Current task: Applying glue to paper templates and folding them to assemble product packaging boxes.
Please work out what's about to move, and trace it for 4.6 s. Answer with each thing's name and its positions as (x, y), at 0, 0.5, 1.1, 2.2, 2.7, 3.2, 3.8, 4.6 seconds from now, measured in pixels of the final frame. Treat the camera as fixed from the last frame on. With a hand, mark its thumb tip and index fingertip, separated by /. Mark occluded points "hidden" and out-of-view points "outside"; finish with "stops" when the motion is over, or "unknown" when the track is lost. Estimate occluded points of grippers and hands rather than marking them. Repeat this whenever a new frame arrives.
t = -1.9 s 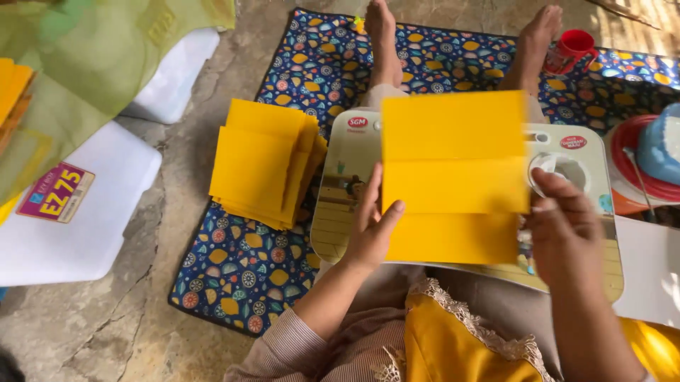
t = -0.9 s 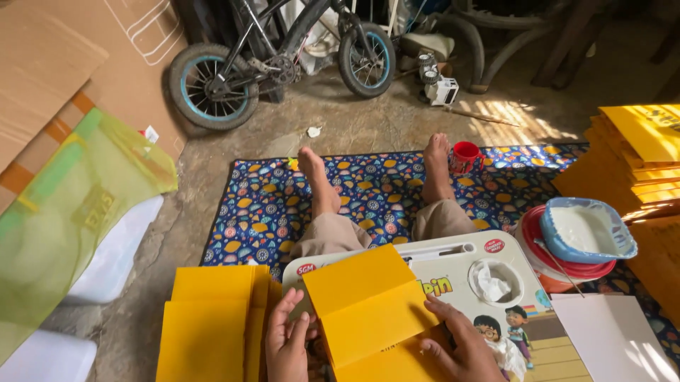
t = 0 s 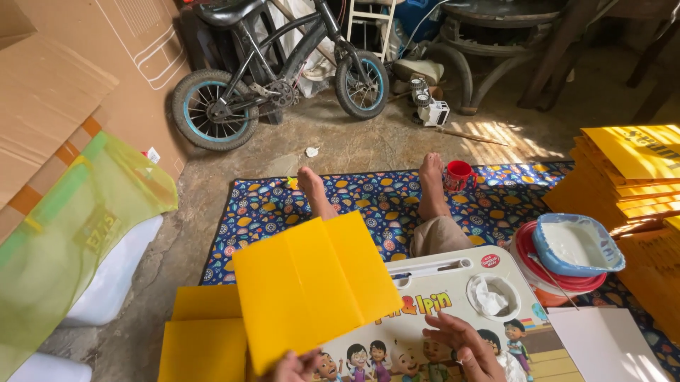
yellow paper box template with white inside: (313, 289) (387, 312) (400, 318) (392, 355) (392, 360) (392, 351) (388, 339) (379, 332)
left hand: (297, 349)/(306, 338) (356, 381)/(354, 347) (363, 371)/(355, 366) outside outside outside/(350, 364) outside/(308, 357) outside
right hand: (462, 343)/(438, 314) (459, 327)/(452, 301) (460, 335)/(449, 297) outside/(419, 352) outside/(439, 367) outside/(399, 369) (477, 380)/(476, 339) (461, 361)/(452, 321)

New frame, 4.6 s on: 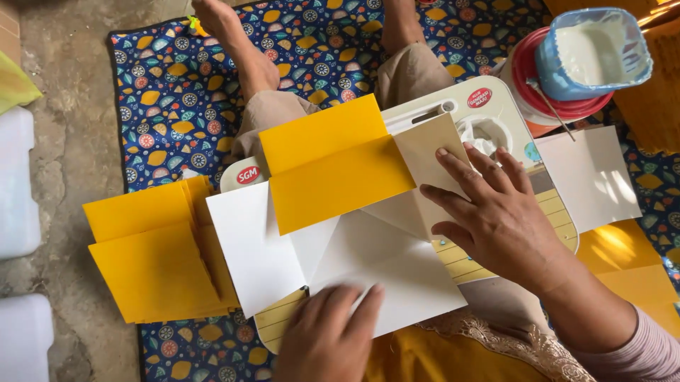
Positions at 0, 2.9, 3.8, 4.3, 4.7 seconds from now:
white and grey cardboard insert: (590, 178) (632, 178) (510, 225) (375, 169) (353, 218)
right hand: (438, 230)/(428, 190) outside (565, 179)/(543, 163) (430, 124)/(414, 98) (344, 158)/(325, 130)

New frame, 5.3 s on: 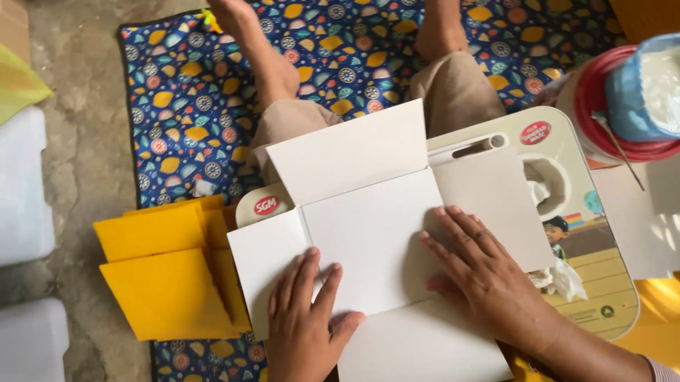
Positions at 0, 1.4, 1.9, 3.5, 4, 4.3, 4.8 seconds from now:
yellow paper box template with white inside: (377, 244) (375, 248) (370, 242) hidden hidden hidden (358, 236)
white and grey cardboard insert: (374, 244) (375, 248) (368, 320) hidden hidden hidden (361, 236)
stack of white and grey cardboard sheets: (643, 218) (643, 218) (643, 218) (596, 216) outside (654, 219) (639, 229)
left hand: (362, 318)/(340, 272) (357, 318)/(326, 265) (318, 331)/(306, 312) unknown
right hand: (432, 285)/(423, 232) (424, 285)/(427, 232) (498, 253)/(511, 247) (645, 224)/(679, 215) outside (678, 256)/outside (654, 259)/(676, 233)

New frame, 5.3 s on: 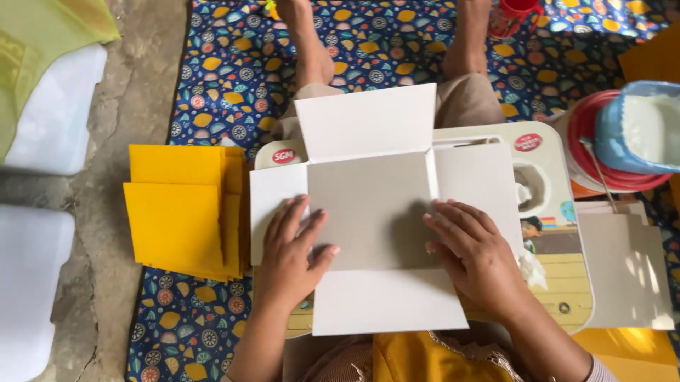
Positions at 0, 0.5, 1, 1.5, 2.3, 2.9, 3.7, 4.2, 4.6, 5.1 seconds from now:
thin glue applicator stick: (600, 175) (600, 175) (600, 175) (600, 175) (610, 169) (618, 164) outside outside outside (641, 187)
left hand: (336, 246)/(324, 213) (334, 246)/(322, 214) (333, 235)/(325, 204) (394, 256)/(398, 203) (399, 257)/(407, 201) (392, 263)/(402, 211) (402, 267)/(395, 216) (401, 267)/(398, 218) (395, 269)/(405, 216) (409, 265)/(412, 209)
right hand: (431, 249)/(428, 217) (425, 248)/(422, 226) (426, 239)/(422, 219) (434, 233)/(428, 218) (468, 229)/(462, 215) (622, 190)/(641, 180) outside outside outside outside

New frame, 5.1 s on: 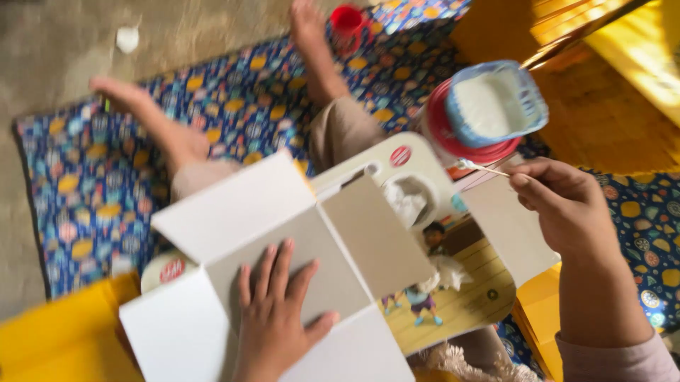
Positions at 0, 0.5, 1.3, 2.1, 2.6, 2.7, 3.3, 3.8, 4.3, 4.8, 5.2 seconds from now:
yellow paper box template with white inside: (282, 286) (273, 291) (265, 291) (266, 289) stops
white and grey cardboard insert: (287, 281) (273, 289) (265, 287) (266, 286) stops
thin glue applicator stick: (487, 170) (376, 238) (369, 189) (407, 252) (367, 186) (365, 189) (350, 195) (328, 206) (341, 199) (379, 172) (373, 189)
left hand: (333, 316)/(312, 263) (331, 315)/(302, 277) (331, 292)/(315, 248) (330, 288)/(314, 245) (329, 289)/(314, 244) (330, 289)/(314, 245) (333, 290)/(324, 243) stops
right hand: (522, 179)/(516, 175) (401, 255)/(399, 253) (386, 213)/(379, 206) (426, 271)/(423, 263) (380, 201)/(374, 198) (377, 203)/(374, 201) (362, 215)/(357, 209) (342, 224)/(335, 219) (356, 220)/(348, 214) (393, 192)/(385, 190) (387, 202)/(387, 199)

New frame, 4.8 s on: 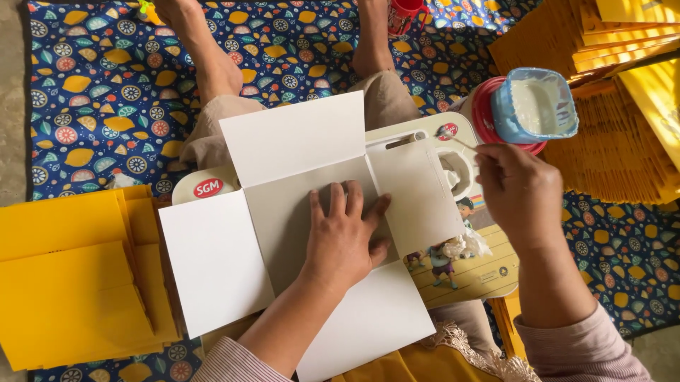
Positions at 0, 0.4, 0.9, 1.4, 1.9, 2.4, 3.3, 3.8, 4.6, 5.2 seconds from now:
thin glue applicator stick: (460, 141) (443, 157) (475, 191) (444, 162) (461, 197) (472, 230) (436, 254) (452, 245) (448, 244) (477, 235)
right hand: (483, 157)/(477, 153) (470, 167)/(467, 165) (511, 197)/(506, 198) (477, 171)/(470, 168) (491, 205)/(488, 205) (503, 237)/(497, 238) (465, 261)/(463, 263) (483, 252)/(476, 250) (481, 251)/(477, 251) (512, 242)/(503, 242)

